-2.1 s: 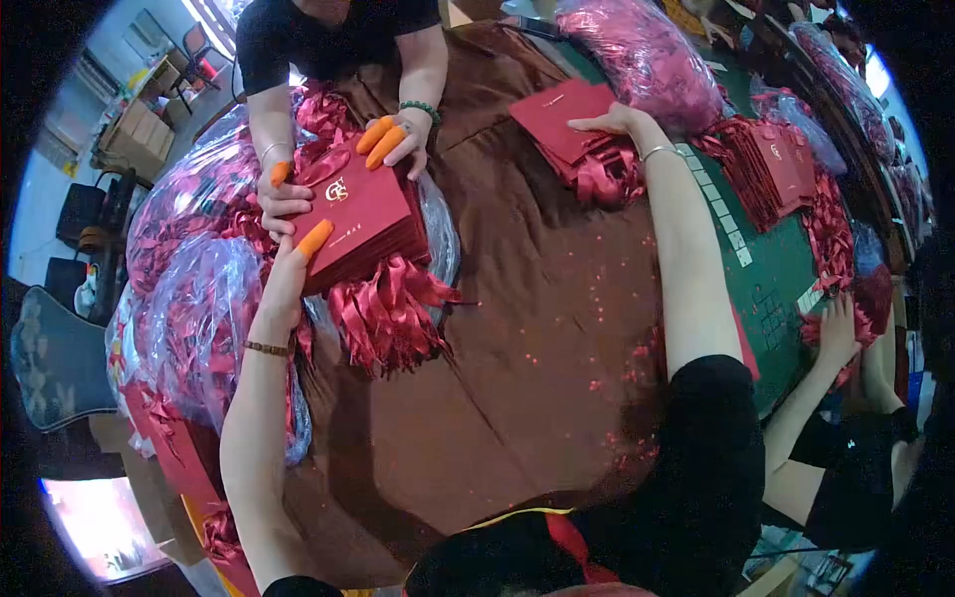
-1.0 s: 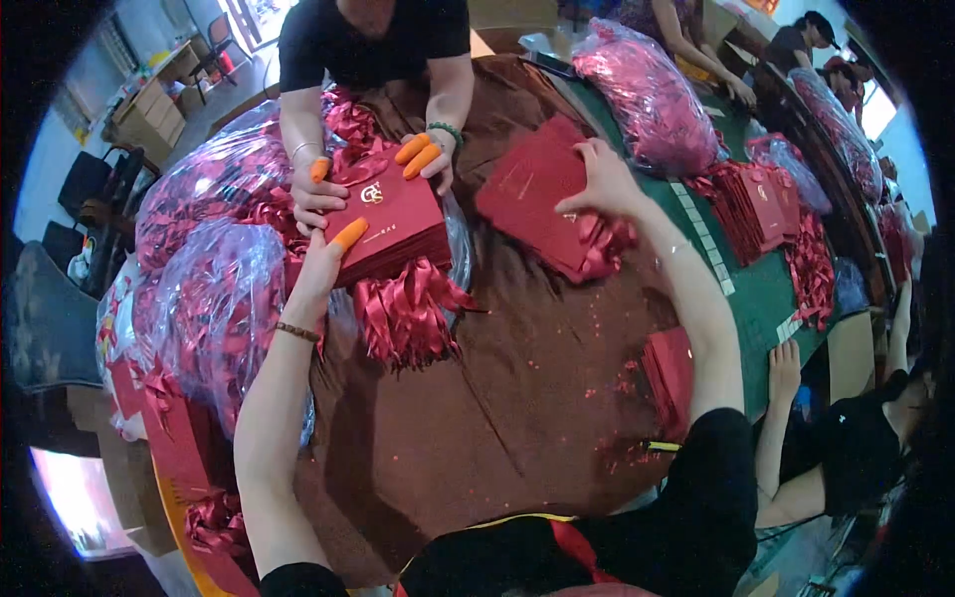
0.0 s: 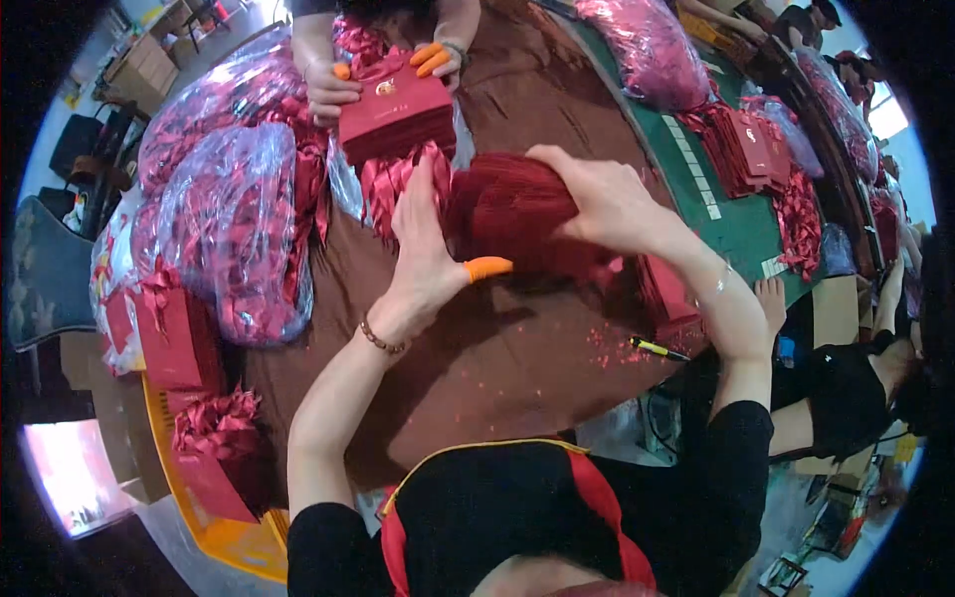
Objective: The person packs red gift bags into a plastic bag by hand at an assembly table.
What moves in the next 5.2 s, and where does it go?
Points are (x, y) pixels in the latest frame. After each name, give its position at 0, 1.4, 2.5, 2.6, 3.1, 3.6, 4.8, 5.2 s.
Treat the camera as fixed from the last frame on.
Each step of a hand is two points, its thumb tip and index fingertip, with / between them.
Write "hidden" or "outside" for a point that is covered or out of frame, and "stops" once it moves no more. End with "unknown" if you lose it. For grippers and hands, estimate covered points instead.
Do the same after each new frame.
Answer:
stack of red gift bags with ribbons: (516, 215) (465, 294) (470, 311) (469, 312) (450, 319) (460, 340) (451, 306) (452, 313)
left hand: (502, 261)/(428, 161) (447, 336)/(402, 262) (420, 255)/(406, 205) (396, 236)/(424, 225) (390, 385)/(367, 228) (456, 389)/(360, 299) (454, 320)/(377, 274) (439, 357)/(399, 269)
right hand: (557, 228)/(535, 155) (528, 267)/(530, 202) (502, 366)/(523, 254) (500, 362)/(530, 247) (496, 355)/(498, 256) (556, 272)/(528, 241) (487, 321)/(499, 244) (485, 319)/(496, 259)

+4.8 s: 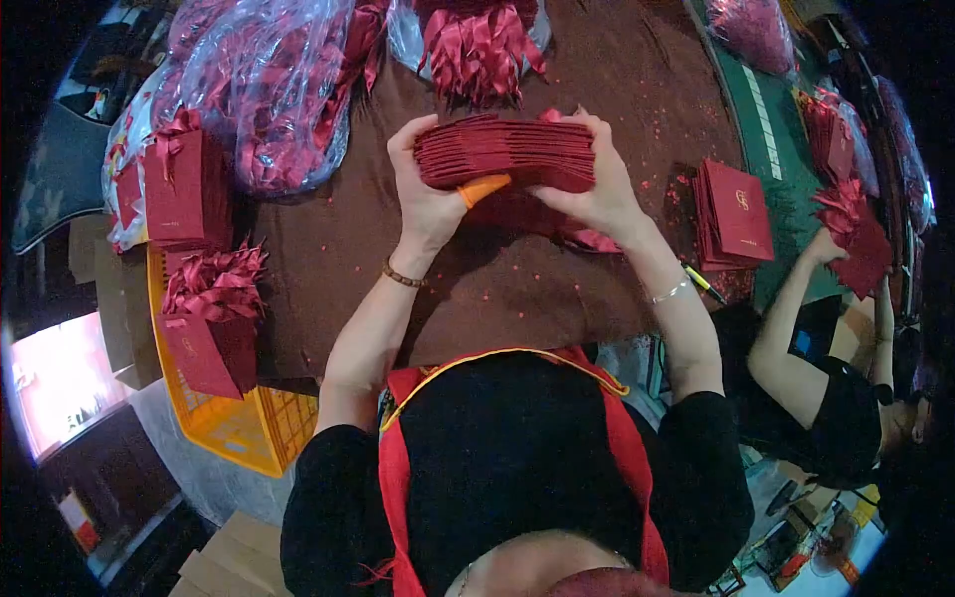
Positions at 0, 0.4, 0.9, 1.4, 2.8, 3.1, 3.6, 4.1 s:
stack of red gift bags with ribbons: (504, 167) (505, 172) (525, 171) (512, 183) (535, 162) (517, 175) (491, 176) (486, 153)
left hand: (505, 182)/(429, 117) (485, 215)/(458, 111) (477, 171)/(495, 143) (493, 186)/(503, 140) (528, 165)/(514, 121) (514, 183)/(499, 128) (491, 190)/(461, 133) (463, 162)/(458, 122)
right hand: (538, 196)/(567, 116) (537, 192)/(562, 129) (540, 212)/(572, 91) (535, 187)/(510, 104) (511, 272)/(513, 256) (549, 263)/(556, 175) (536, 266)/(525, 170) (509, 163)/(487, 134)

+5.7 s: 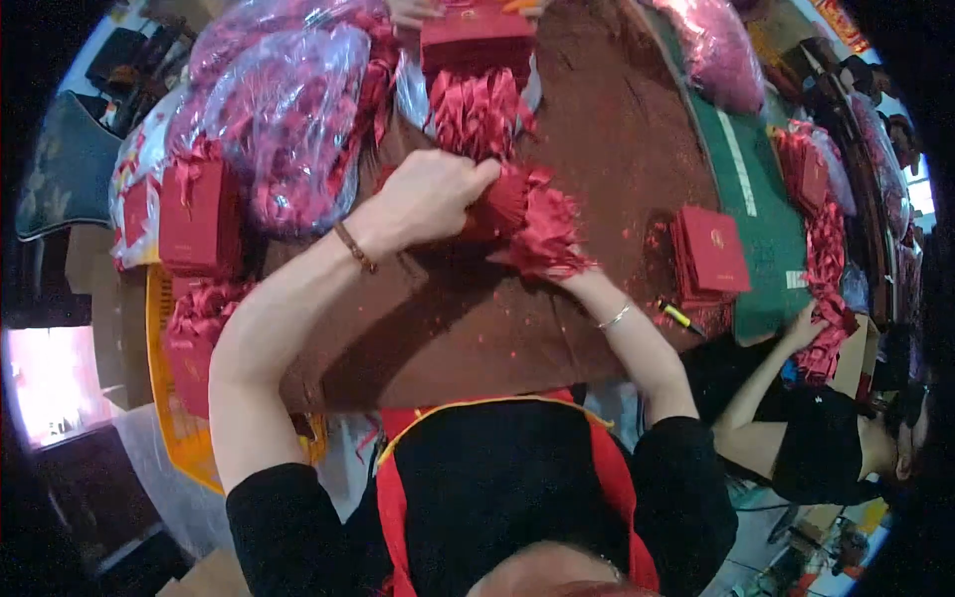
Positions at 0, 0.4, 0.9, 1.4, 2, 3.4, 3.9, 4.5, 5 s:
stack of red gift bags with ribbons: (485, 209) (478, 218) (464, 210) (459, 215) (462, 198) (405, 101) (321, 231) (407, 33) outside
left hand: (466, 199)/(476, 178) (466, 208)/(480, 185) (486, 177)/(496, 127) (380, 149)/(429, 122) (371, 97)/(427, 86) (369, 124)/(360, 104) (281, 251)/(281, 229) (371, 35)/(374, 21) outside
right hand: (501, 245)/(500, 203) (528, 229)/(553, 146) (505, 216)/(510, 154) (503, 242)/(512, 175) (514, 213)/(515, 174) (438, 145)/(456, 110) (446, 141)/(440, 185) (457, 26)/(454, 26) (547, 16)/(528, 16)

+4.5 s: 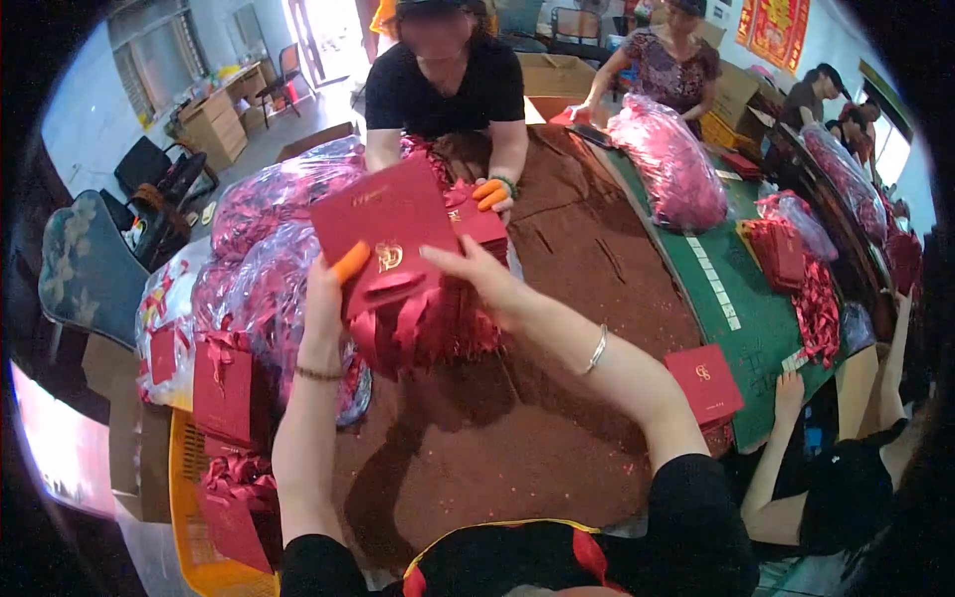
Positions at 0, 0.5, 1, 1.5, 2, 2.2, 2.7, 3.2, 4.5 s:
stack of red gift bags with ribbons: (391, 246) (425, 191) (463, 191) (461, 192) (446, 190) (439, 196) (446, 204) (442, 206) (440, 209)
left hand: (361, 248)/(363, 230) (386, 191)/(404, 196) (416, 190)/(434, 198) (421, 195)/(430, 198) (423, 203)/(428, 201) (419, 210)/(423, 207) (413, 228)/(397, 212) (420, 226)/(410, 220) (411, 229)/(420, 242)
right hand: (429, 249)/(430, 232) (508, 205)/(493, 203) (466, 229)/(476, 211) (459, 260)/(496, 234) (486, 199)/(493, 184) (439, 196)/(458, 174) (421, 222)/(455, 190) (426, 239)/(459, 192) (443, 211)/(458, 175)

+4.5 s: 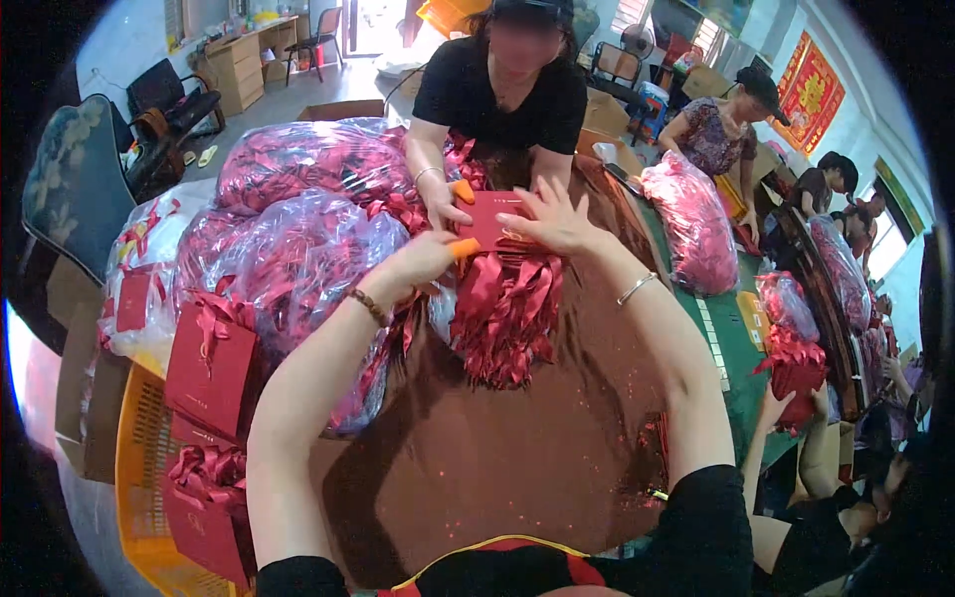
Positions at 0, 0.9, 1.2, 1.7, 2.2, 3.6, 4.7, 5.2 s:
stack of red gift bags with ribbons: (209, 522) (209, 522) (209, 522) (209, 522) (209, 522) (260, 544) (281, 554) (283, 558)
left hand: (462, 235)/(462, 250) (550, 426)/(546, 398) (534, 499)/(534, 454) (508, 541)/(509, 498) (422, 543)/(420, 515) (229, 523)/(224, 503) (250, 533)/(237, 508) (257, 545)/(240, 511)
right hand: (497, 225)/(511, 189) (525, 222)/(499, 200) (479, 202)/(464, 168) (455, 271)/(462, 222) (422, 445)/(410, 411) (257, 511)/(255, 469) (279, 524)/(276, 472) (283, 534)/(277, 477)

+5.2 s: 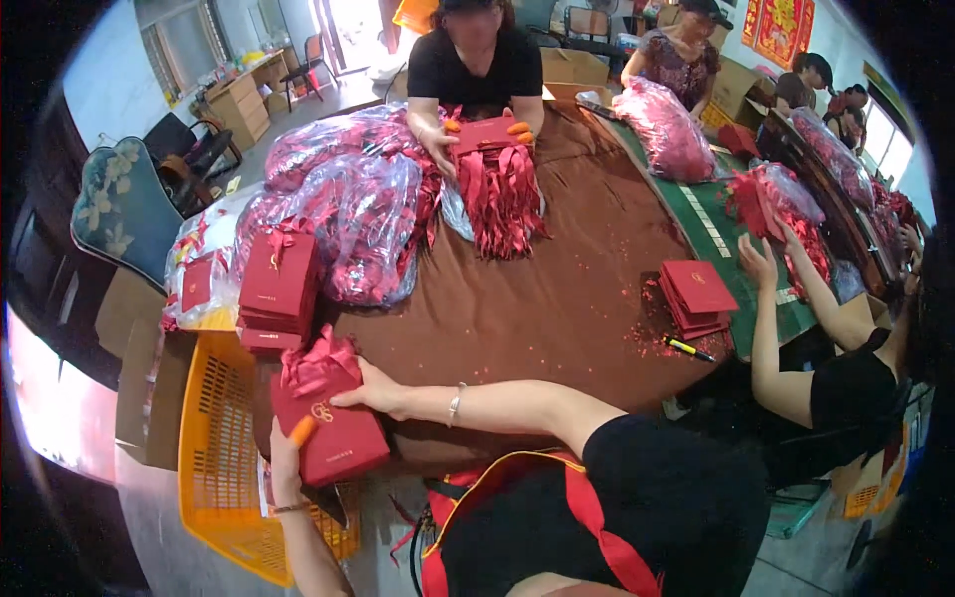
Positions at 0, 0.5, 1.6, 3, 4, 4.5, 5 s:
stack of red gift bags with ribbons: (330, 418) (392, 347) (516, 272) (489, 295) (486, 286) (490, 291) (466, 255)
left hand: (309, 425)/(297, 401) (380, 359)/(350, 308) (503, 311)/(500, 231) (442, 244)/(437, 249) (414, 298)/(407, 266) (484, 330)/(438, 286) (461, 280)/(425, 250)
right hand: (334, 403)/(332, 361) (410, 338)/(421, 280) (529, 295)/(523, 216) (519, 307)/(506, 268) (513, 302)/(503, 261) (517, 320)/(510, 255) (486, 278)/(497, 229)

